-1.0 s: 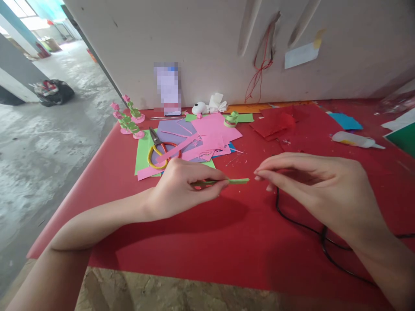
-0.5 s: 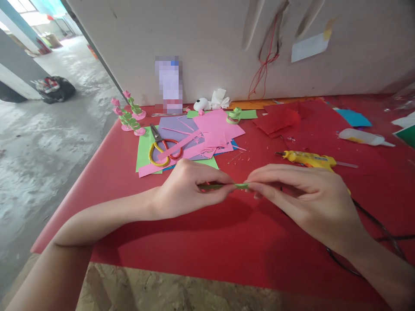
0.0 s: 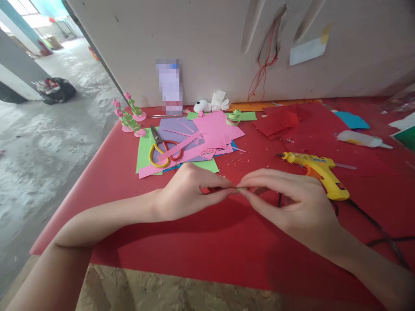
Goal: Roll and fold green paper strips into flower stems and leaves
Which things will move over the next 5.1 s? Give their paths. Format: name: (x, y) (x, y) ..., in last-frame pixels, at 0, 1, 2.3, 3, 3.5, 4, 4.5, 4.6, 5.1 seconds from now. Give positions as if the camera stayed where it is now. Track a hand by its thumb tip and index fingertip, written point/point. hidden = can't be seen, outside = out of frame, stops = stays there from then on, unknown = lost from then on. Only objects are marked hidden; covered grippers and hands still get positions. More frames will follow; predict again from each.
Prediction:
right hand: (244, 187)/(241, 193) (246, 186)/(245, 194) (256, 181)/(255, 190) (246, 187)/(247, 197) (245, 186)/(244, 193) (249, 186)/(248, 195) (246, 185)/(244, 190) (250, 183)/(247, 193) (250, 184)/(245, 185)

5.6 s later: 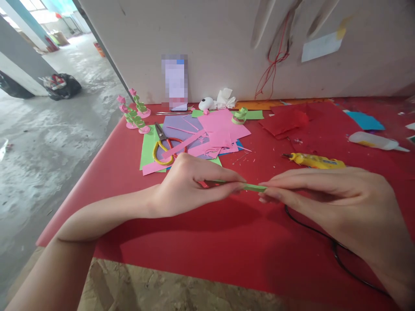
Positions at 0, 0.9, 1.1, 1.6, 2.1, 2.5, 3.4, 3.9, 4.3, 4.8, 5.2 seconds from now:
folded green paper strip: (245, 186) (239, 190) (246, 189) (246, 188) (256, 187) (252, 190) (264, 194) (272, 196) (281, 199) (286, 203) (269, 196)
left hand: (241, 185)/(243, 189) (248, 199)/(253, 193) (245, 190)/(249, 193) (244, 193)/(250, 191) (243, 188)/(250, 194) (248, 193)/(249, 197) (244, 192)/(250, 193) (244, 194)/(254, 198) (244, 194)/(255, 196) (245, 195)/(252, 197) (242, 190)/(249, 191)
right hand: (268, 181)/(267, 195) (262, 185)/(258, 195) (261, 188)/(259, 196) (259, 186)/(258, 194) (256, 184)/(256, 188) (259, 185)/(257, 193) (259, 187)/(261, 193) (263, 186)/(264, 197) (268, 186)/(270, 197) (259, 190)/(261, 198) (258, 187)/(258, 197)

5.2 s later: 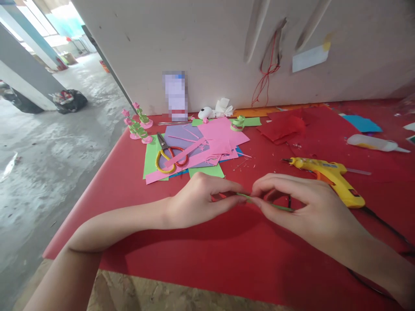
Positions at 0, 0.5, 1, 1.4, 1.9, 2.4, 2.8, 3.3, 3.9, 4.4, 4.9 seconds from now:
folded green paper strip: (267, 202) (266, 203) (273, 205) (261, 195) (249, 195) (233, 204) (252, 207) (256, 217) (253, 221) (251, 233) (251, 234)
left hand: (242, 197)/(248, 198) (241, 196)/(244, 200) (242, 197)/(249, 195) (250, 201)/(252, 194) (249, 200)/(246, 200) (245, 202)/(244, 204) (249, 203)/(254, 211) (257, 226)/(251, 221) (251, 225)/(247, 223) (257, 240)/(240, 234) (244, 235)/(256, 220)
right hand: (257, 194)/(257, 203) (257, 195)/(257, 205) (253, 195)/(254, 203) (260, 189)/(260, 197) (249, 199)/(247, 205) (255, 202)/(251, 214) (261, 203)/(259, 215) (264, 212)/(260, 225) (259, 211)/(258, 225) (256, 218)/(252, 226) (246, 224)/(252, 234)

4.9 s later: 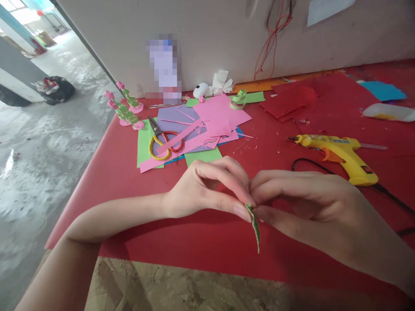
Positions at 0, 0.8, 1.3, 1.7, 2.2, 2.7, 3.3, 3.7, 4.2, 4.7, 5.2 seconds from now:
folded green paper strip: (254, 224) (261, 221) (251, 186) (252, 172) (255, 175) (246, 189) (244, 182) (245, 177) (249, 184) (245, 172) (245, 171)
left hand: (246, 225)/(260, 208) (245, 214)/(262, 204) (252, 200)/(264, 180) (250, 182)/(254, 184) (246, 187)/(274, 181) (252, 232)/(276, 187) (241, 201)/(275, 176) (237, 187)/(286, 175) (236, 190)/(269, 175) (237, 176)/(265, 168) (244, 176)/(266, 167)
right hand: (247, 212)/(254, 223) (245, 206)/(249, 213) (253, 186)/(253, 185) (251, 178)/(253, 176) (264, 178)/(268, 184) (265, 182)/(270, 187) (261, 175)/(270, 184) (261, 173)/(266, 179) (258, 176)/(262, 180) (256, 174)/(254, 174) (255, 176)/(250, 179)

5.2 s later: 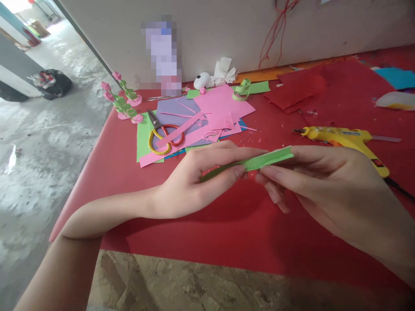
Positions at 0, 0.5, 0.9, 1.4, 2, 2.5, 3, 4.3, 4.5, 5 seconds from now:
folded green paper strip: (250, 164) (258, 167) (248, 164) (241, 164) (245, 151) (250, 141) (253, 140) (254, 158) (254, 161) (254, 167)
left hand: (249, 169)/(273, 160) (259, 194)/(284, 162) (260, 183)/(263, 170) (254, 173)/(246, 180) (255, 176)/(258, 181) (253, 174)/(253, 179) (253, 172)/(250, 179) (244, 181)/(233, 192) (240, 183)/(229, 193) (240, 184)/(227, 193)
right hand: (260, 170)/(255, 172) (266, 170)/(282, 185) (259, 167)/(268, 178) (254, 181)/(252, 182) (257, 181)/(255, 191) (251, 181)/(249, 197) (256, 175)/(254, 198) (255, 180)/(260, 192) (252, 184)/(258, 197) (254, 190)/(253, 204)

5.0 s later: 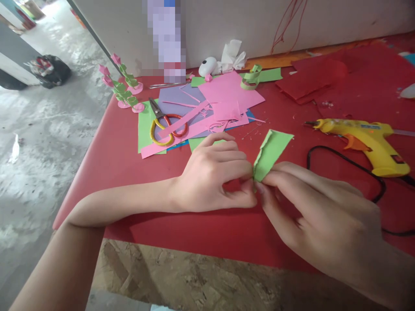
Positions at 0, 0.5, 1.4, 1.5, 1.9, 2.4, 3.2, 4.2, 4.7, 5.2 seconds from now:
folded green paper strip: (267, 159) (267, 157) (264, 168) (263, 169) (262, 166) (266, 172) (264, 171) (266, 173) (266, 176) (263, 181)
left hand: (249, 177)/(235, 187) (253, 174)/(242, 187) (255, 180)/(239, 193) (253, 179)/(237, 191) (250, 177)/(233, 190) (261, 181)/(241, 193) (255, 179)/(240, 194) (255, 182)/(238, 194) (260, 183)/(243, 198) (256, 184)/(237, 199)
right hand: (265, 184)/(263, 199) (269, 181)/(269, 195) (266, 181)/(274, 197) (261, 182)/(269, 198) (261, 183)/(269, 197) (271, 182)/(279, 200) (265, 178)/(269, 194) (268, 179)/(273, 194) (271, 178)/(281, 202) (264, 178)/(289, 206)

